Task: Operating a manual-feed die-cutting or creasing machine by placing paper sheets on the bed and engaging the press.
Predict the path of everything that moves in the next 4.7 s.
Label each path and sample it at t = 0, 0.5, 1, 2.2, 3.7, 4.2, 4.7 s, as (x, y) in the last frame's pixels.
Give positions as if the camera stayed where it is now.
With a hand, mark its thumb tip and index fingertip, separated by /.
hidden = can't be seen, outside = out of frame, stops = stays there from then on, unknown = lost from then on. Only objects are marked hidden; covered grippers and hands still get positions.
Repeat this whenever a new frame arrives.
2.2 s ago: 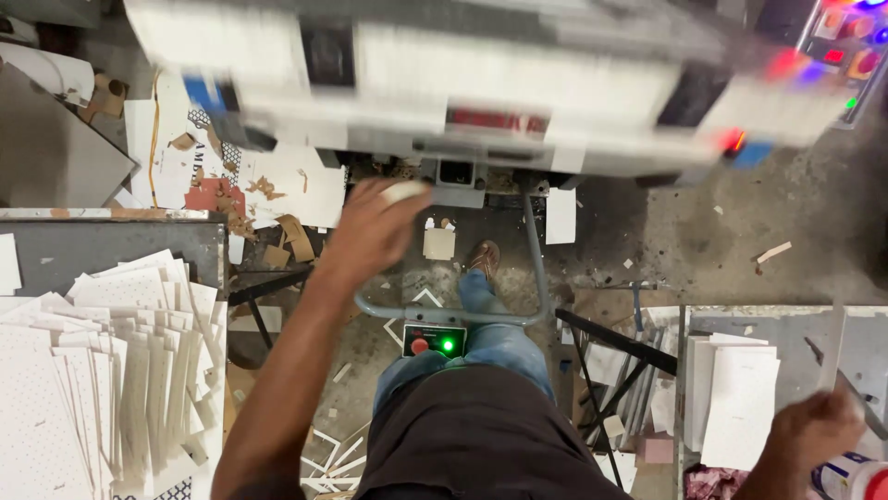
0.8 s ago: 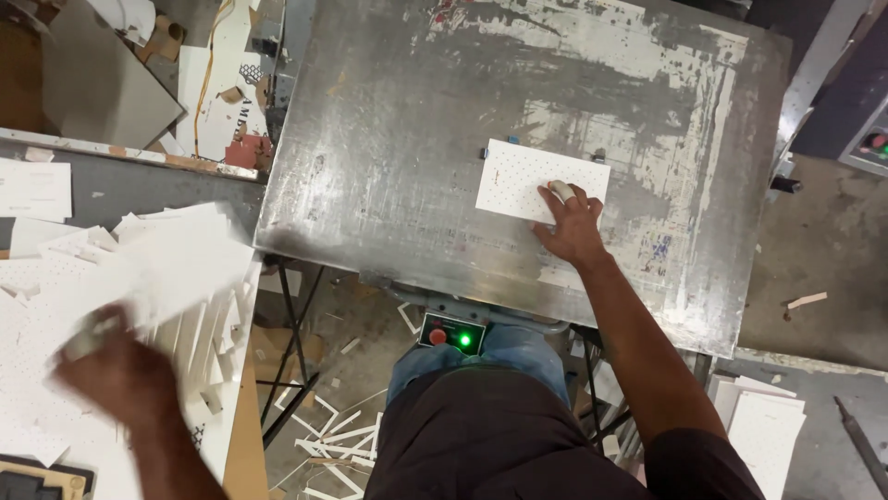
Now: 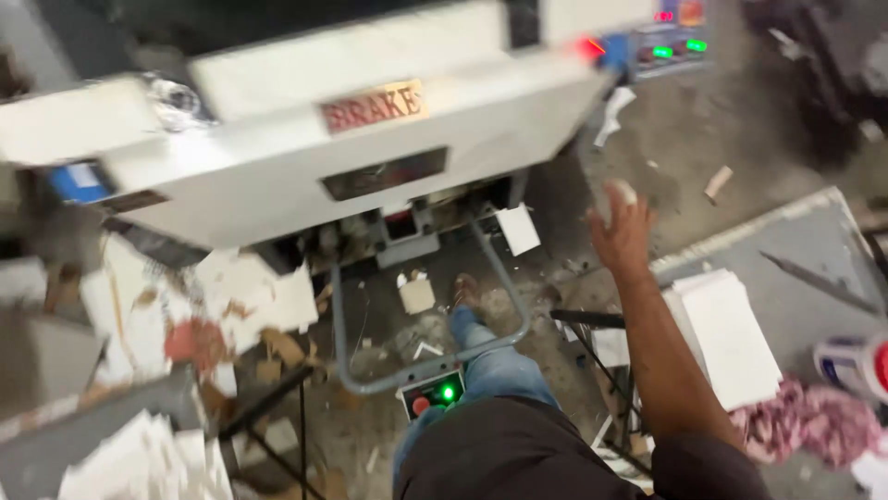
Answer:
white dotted paper sheet: (731, 340) (756, 366) (739, 340) (397, 236) hidden hidden hidden
white dotted paper sheet: hidden hidden hidden (712, 320) (712, 320) (719, 350) (725, 320)
right hand: (590, 213)/(608, 183) (717, 383)/(722, 376) (758, 364)/(759, 363) (432, 261)/(416, 248) (601, 250)/(618, 218) (685, 382)/(708, 375) (721, 350)/(727, 353)

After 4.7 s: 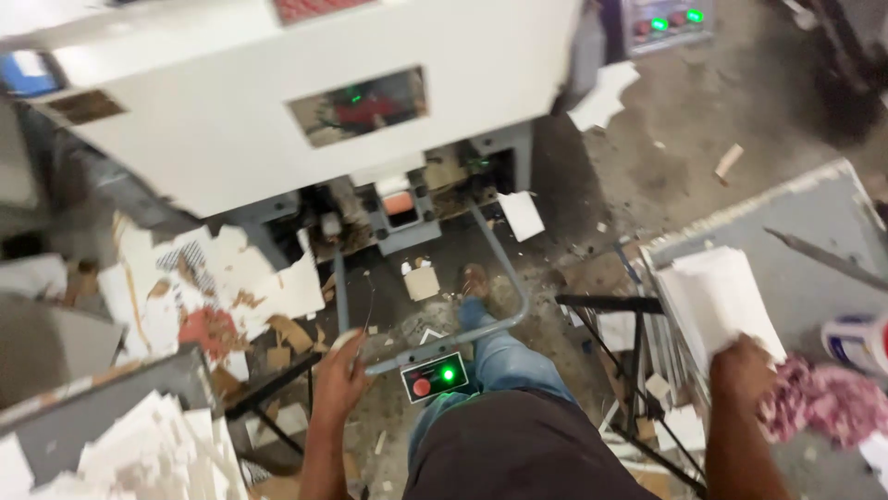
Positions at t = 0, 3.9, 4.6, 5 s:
white dotted paper sheet: (730, 308) (454, 95) (426, 299) (337, 352)
white dotted paper sheet: hidden (794, 276) (456, 223) (428, 212)
right hand: (725, 339)/(732, 343) (784, 329)/(791, 313) (489, 245)/(469, 229) (453, 235)/(435, 221)

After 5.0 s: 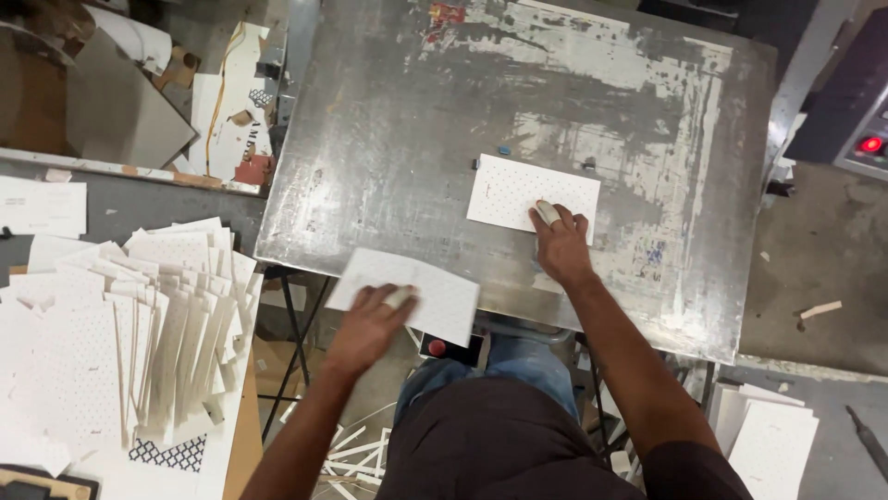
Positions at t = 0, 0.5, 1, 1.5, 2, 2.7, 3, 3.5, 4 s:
white dotted paper sheet: (405, 296) (62, 320) hidden hidden hidden hidden hidden hidden hidden
white dotted paper sheet: (533, 200) (546, 185) hidden hidden hidden (557, 161) (530, 223) (452, 288) (201, 268)
white dotted paper sheet: (771, 450) (771, 450) (771, 450) (775, 461) (777, 454) (825, 262) (614, 186) (540, 188) (538, 191)
left hand: (394, 319)/(414, 299) (75, 367)/(82, 345) (162, 360)/(147, 347) (281, 321)/(287, 296) (331, 292)/(339, 272) (540, 226)/(547, 188) (523, 289)/(518, 239) (422, 316)/(440, 292) (178, 315)/(182, 305)
right hand: (544, 235)/(534, 212) (530, 222)/(544, 184) (642, 181)/(658, 162) (708, 442)/(763, 466) (723, 452)/(740, 469) (819, 318)/(797, 315) (625, 225)/(614, 207) (549, 225)/(539, 205) (526, 223)/(539, 185)

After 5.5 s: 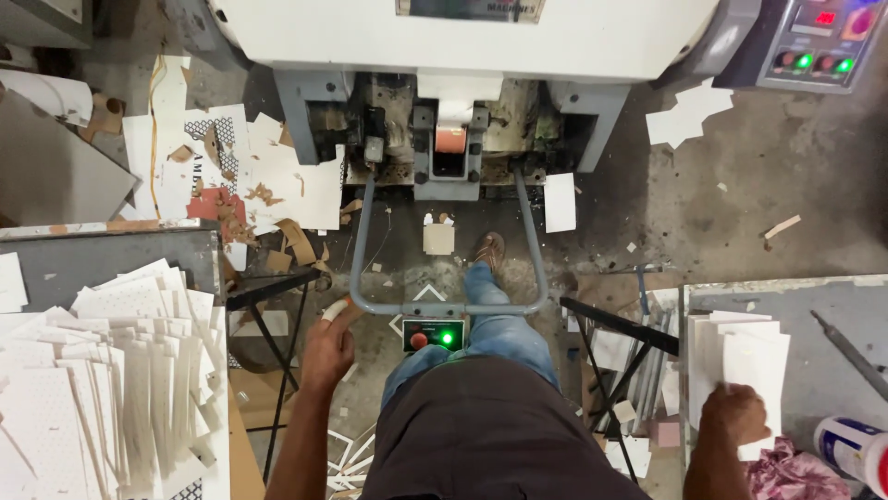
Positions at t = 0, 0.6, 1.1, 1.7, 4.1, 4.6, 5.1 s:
white dotted paper sheet: hidden (489, 97) (476, 228) (363, 300) hidden hidden hidden
white dotted paper sheet: (755, 389) (806, 301) (538, 172) (466, 181) (461, 33) (470, 189) (406, 295)
white dotted paper sheet: hidden hidden (745, 380) (745, 380) (745, 380) (587, 168) (479, 185)
left hand: (345, 330)/(353, 308) (450, 230)/(462, 202) (472, 299)/(463, 252) (335, 338)/(348, 306) (387, 298)/(401, 275) (478, 257)/(462, 211) (394, 337)/(408, 305)
right hand: (725, 389)/(728, 398) (799, 335)/(789, 342) (553, 201)/(540, 181) (482, 214)/(468, 195) (801, 385)/(803, 369) (609, 202)/(601, 190) (488, 218)/(475, 200)

